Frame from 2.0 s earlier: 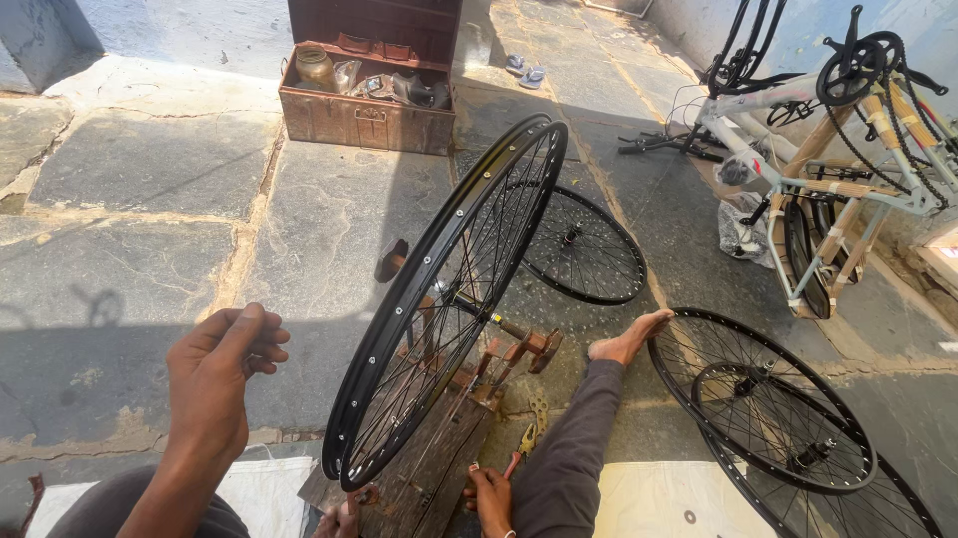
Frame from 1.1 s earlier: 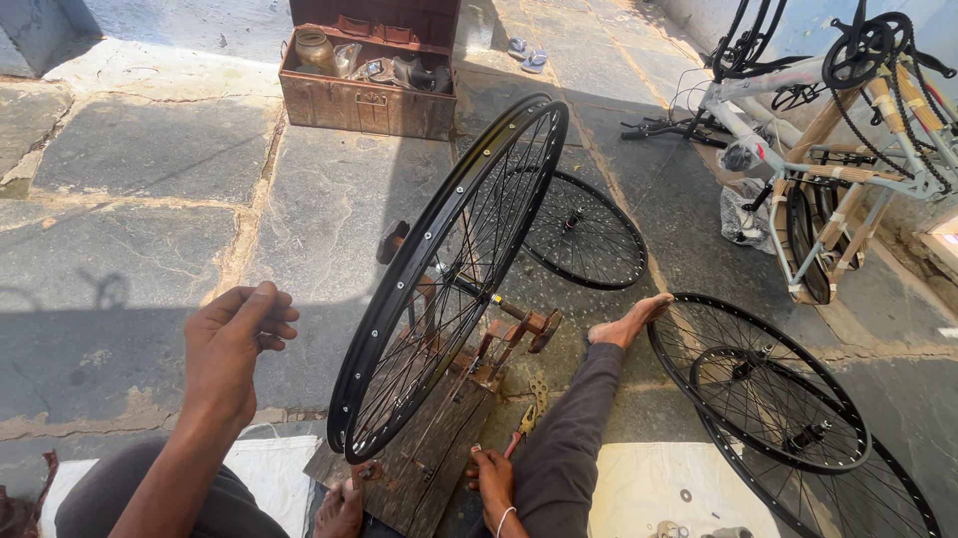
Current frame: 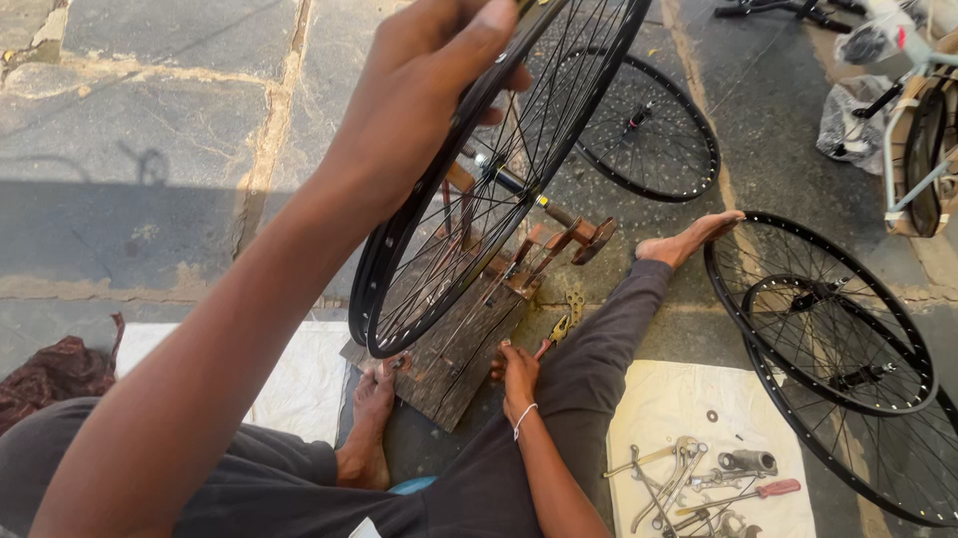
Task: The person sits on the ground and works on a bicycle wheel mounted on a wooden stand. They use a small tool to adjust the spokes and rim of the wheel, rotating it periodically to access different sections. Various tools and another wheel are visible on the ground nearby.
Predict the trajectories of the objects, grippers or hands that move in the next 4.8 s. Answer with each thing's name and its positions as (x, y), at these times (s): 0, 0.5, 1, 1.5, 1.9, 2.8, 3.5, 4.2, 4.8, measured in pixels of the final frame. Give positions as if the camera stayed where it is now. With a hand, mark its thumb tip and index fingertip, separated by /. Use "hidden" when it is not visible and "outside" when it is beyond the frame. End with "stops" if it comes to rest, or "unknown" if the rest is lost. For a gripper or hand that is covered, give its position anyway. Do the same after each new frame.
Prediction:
black spoked bicycle wheel: (491, 161) (468, 174) (463, 173) (453, 179) (451, 188) (451, 189) (444, 197) (457, 173) (506, 160)
small round spoke wrench: (504, 345) (499, 345) (432, 337) (426, 338) (426, 339) (425, 342) (426, 343) (406, 341) (431, 285)
left hand: (467, 53)/(489, 64) (229, 362)/(256, 363) (309, 371)/(319, 381) (336, 381)/(333, 378) (370, 382)/(348, 344) (371, 369)/(355, 351) (380, 249)/(360, 238) (350, 375)/(320, 331) (404, 296)/(379, 245)
right hand: (505, 345)/(498, 351) (494, 346)/(497, 351) (426, 352)/(430, 336) (421, 353)/(426, 338) (420, 354)/(424, 340) (419, 355)/(424, 341) (420, 357)/(425, 343) (403, 358)/(410, 336) (407, 280)/(381, 236)

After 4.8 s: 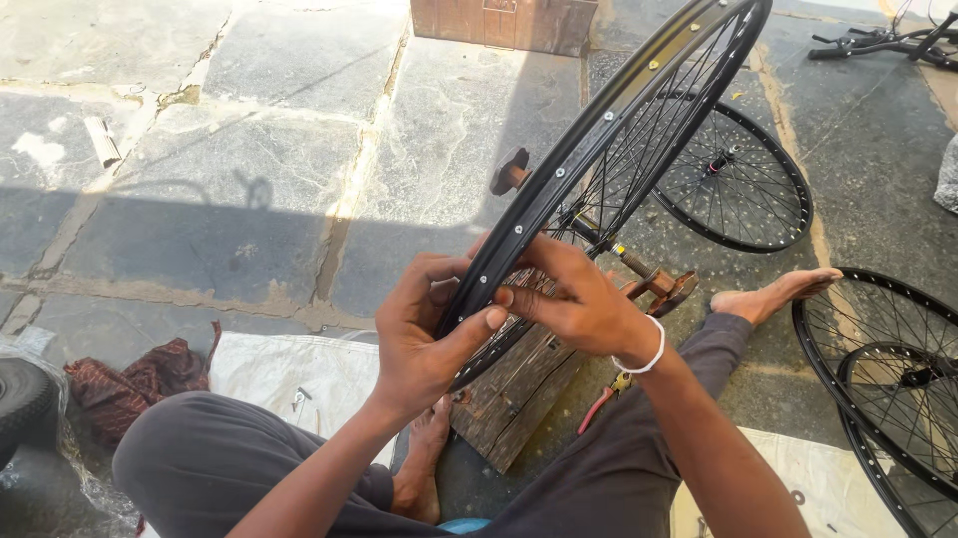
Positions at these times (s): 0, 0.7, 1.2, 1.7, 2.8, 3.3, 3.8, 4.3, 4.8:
black spoked bicycle wheel: (599, 194) (585, 210) (558, 227) (548, 223) (548, 230) (546, 229) (541, 228) (575, 216) (582, 210)
small round spoke wrench: (516, 305) (573, 216) (516, 371) (502, 363) (503, 366) (501, 367) (503, 369) hidden hidden
left hand: (501, 311)/(483, 264) (556, 243)/(539, 163) (362, 348)/(383, 353) (444, 382)/(445, 369) (469, 334)/(437, 307) (466, 344)/(449, 329) (448, 382)/(434, 363) (481, 329)/(459, 279) (499, 301)/(480, 249)
right hand: (504, 298)/(485, 256) (551, 237)/(566, 221) (509, 381)/(516, 367) (497, 376)/(502, 362) (497, 380)/(502, 366) (496, 381)/(501, 366) (496, 380)/(504, 367) (489, 320)/(480, 257) (490, 278)/(495, 239)

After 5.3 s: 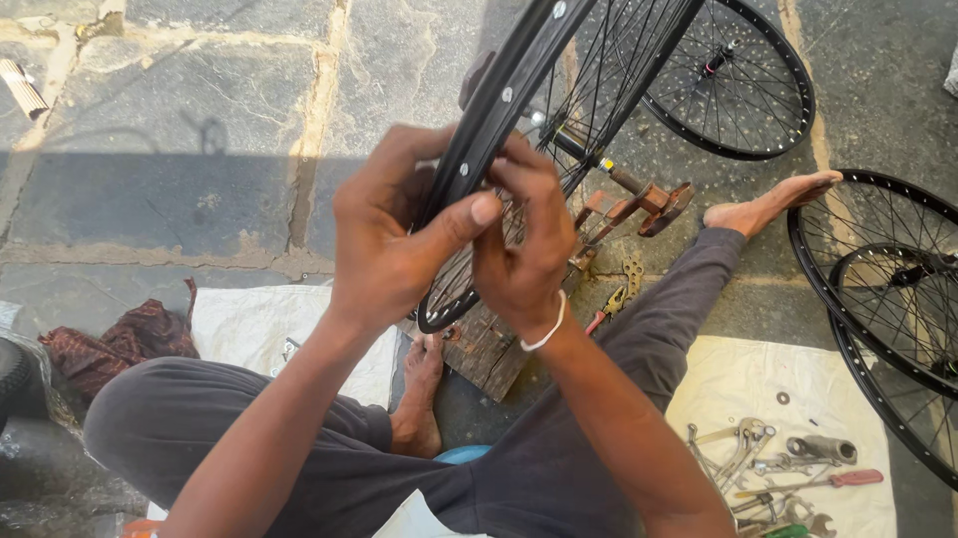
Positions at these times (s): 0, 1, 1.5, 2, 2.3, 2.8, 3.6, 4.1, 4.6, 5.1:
black spoked bicycle wheel: (557, 131) (521, 142) (521, 141) (520, 141) (519, 141) (523, 146) (526, 124) (559, 125) (583, 103) (538, 133)
small round spoke wrench: hidden (490, 293) (489, 294) (489, 293) (488, 294) (488, 291) (482, 290) (501, 267) (523, 240) (550, 208)
left hand: (496, 202)/(477, 132) (393, 308)/(402, 312) (437, 330)/(422, 303) (444, 323)/(430, 303) (432, 310)/(417, 295) (494, 131)/(460, 152) (424, 314)/(405, 288) (451, 253)/(421, 194) (484, 222)/(462, 152) (415, 226)/(423, 193)
right hand: (475, 186)/(497, 164) (484, 307)/(489, 293) (484, 307)/(489, 293) (484, 307)/(489, 294) (483, 306)/(487, 293) (483, 304)/(488, 290) (476, 304)/(483, 286) (453, 242)/(427, 179) (467, 203)/(493, 168) (534, 234)/(547, 220)

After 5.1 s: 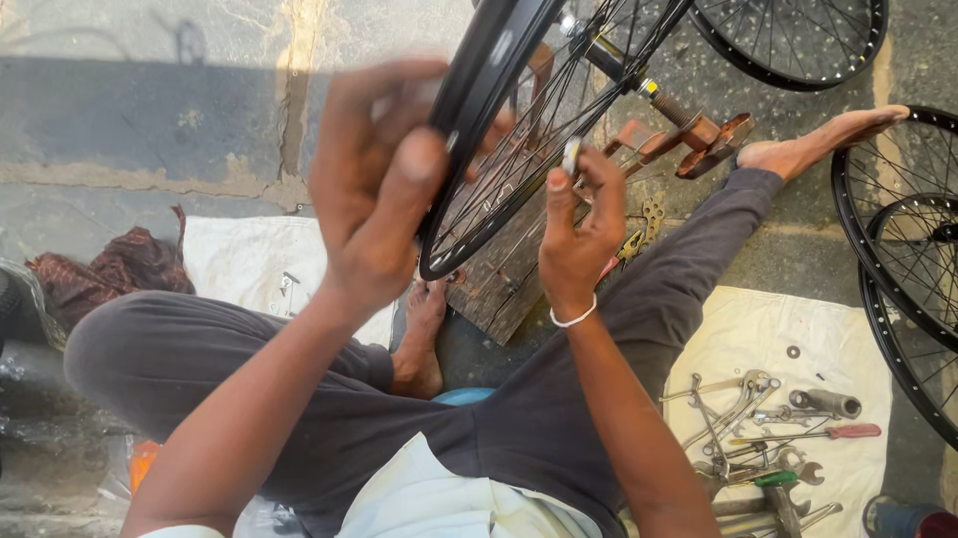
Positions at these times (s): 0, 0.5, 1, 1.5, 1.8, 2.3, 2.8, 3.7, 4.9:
black spoked bicycle wheel: (569, 60) (550, 65) (546, 68) (544, 69) (542, 69) (541, 71) (536, 73) (552, 61) (633, 32)
small round spoke wrench: (572, 155) (501, 243) (497, 244) (495, 244) (495, 243) (495, 244) (495, 242) (502, 244) hidden
left hand: (417, 171)/(428, 131) (370, 252)/(385, 260) (425, 271)/(429, 269) (434, 277)/(427, 267) (448, 271)/(431, 245) (447, 272)/(429, 249) (433, 221)/(408, 193) (445, 273)/(429, 247) (485, 196)/(461, 114)
right hand: (553, 184)/(567, 169) (493, 259)/(499, 244) (490, 258)/(496, 243) (490, 257)/(495, 243) (489, 258)/(495, 243) (490, 258)/(496, 244) (491, 258)/(496, 243) (496, 258)/(503, 241) (478, 164)/(505, 128)

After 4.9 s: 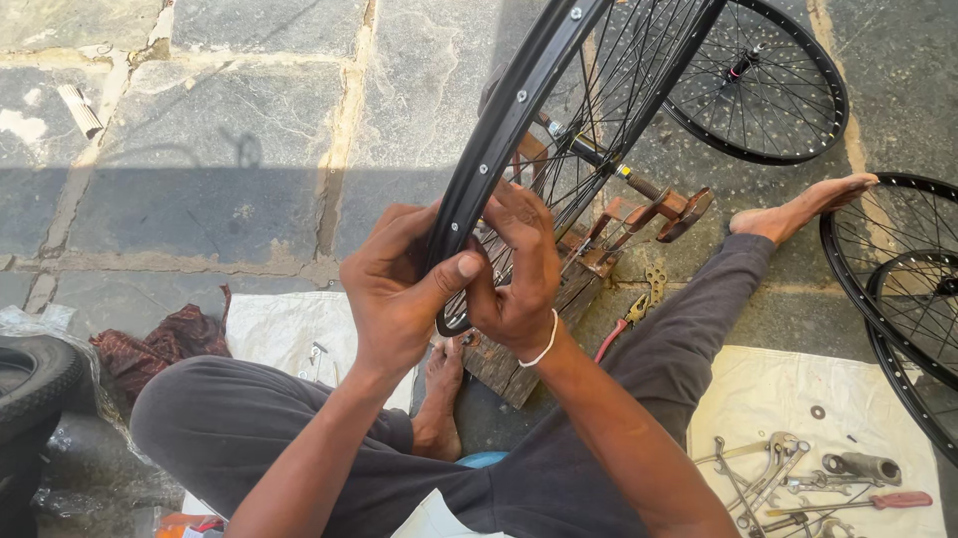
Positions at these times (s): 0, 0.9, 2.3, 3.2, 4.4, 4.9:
black spoked bicycle wheel: (572, 142) (527, 156) (563, 162) (560, 163) (537, 168) (541, 168)
small round spoke wrench: hidden (548, 352) (503, 352) (475, 343) (430, 359) (454, 351)
left hand: (475, 261)/(454, 203) (445, 275)/(438, 282) (475, 287)/(464, 295) (475, 289)/(465, 292) (477, 282)/(477, 270) (473, 287)/(475, 277)
right hand: (469, 238)/(486, 211) (547, 356)/(551, 359) (495, 356)/(506, 360) (464, 336)/(476, 336) (422, 349)/(434, 350) (447, 344)/(458, 343)

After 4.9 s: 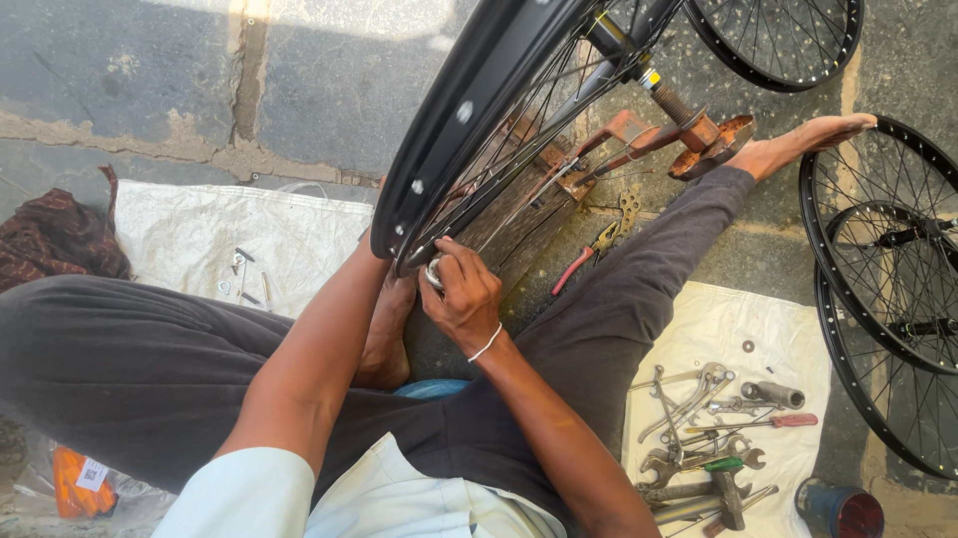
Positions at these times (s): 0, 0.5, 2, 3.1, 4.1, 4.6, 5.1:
black spoked bicycle wheel: (554, 45) (547, 51) (704, 49) (684, 17) (708, 24) (598, 40) (554, 19)
small round spoke wrench: (434, 273) (473, 265) (579, 77) (512, 120) (561, 62) (609, 179) (484, 216)
left hand: (451, 191)/(453, 179) (421, 177)/(415, 183) (529, 56)/(545, 41) (458, 152)/(452, 128) (544, 67)/(529, 57) (365, 177)/(412, 185) (357, 226)/(364, 225)
right hand: (425, 264)/(440, 265) (454, 278)/(464, 267) (566, 105)/(588, 55) (507, 194)/(519, 100) (570, 73)/(549, 36) (605, 192)/(599, 180) (476, 229)/(484, 212)

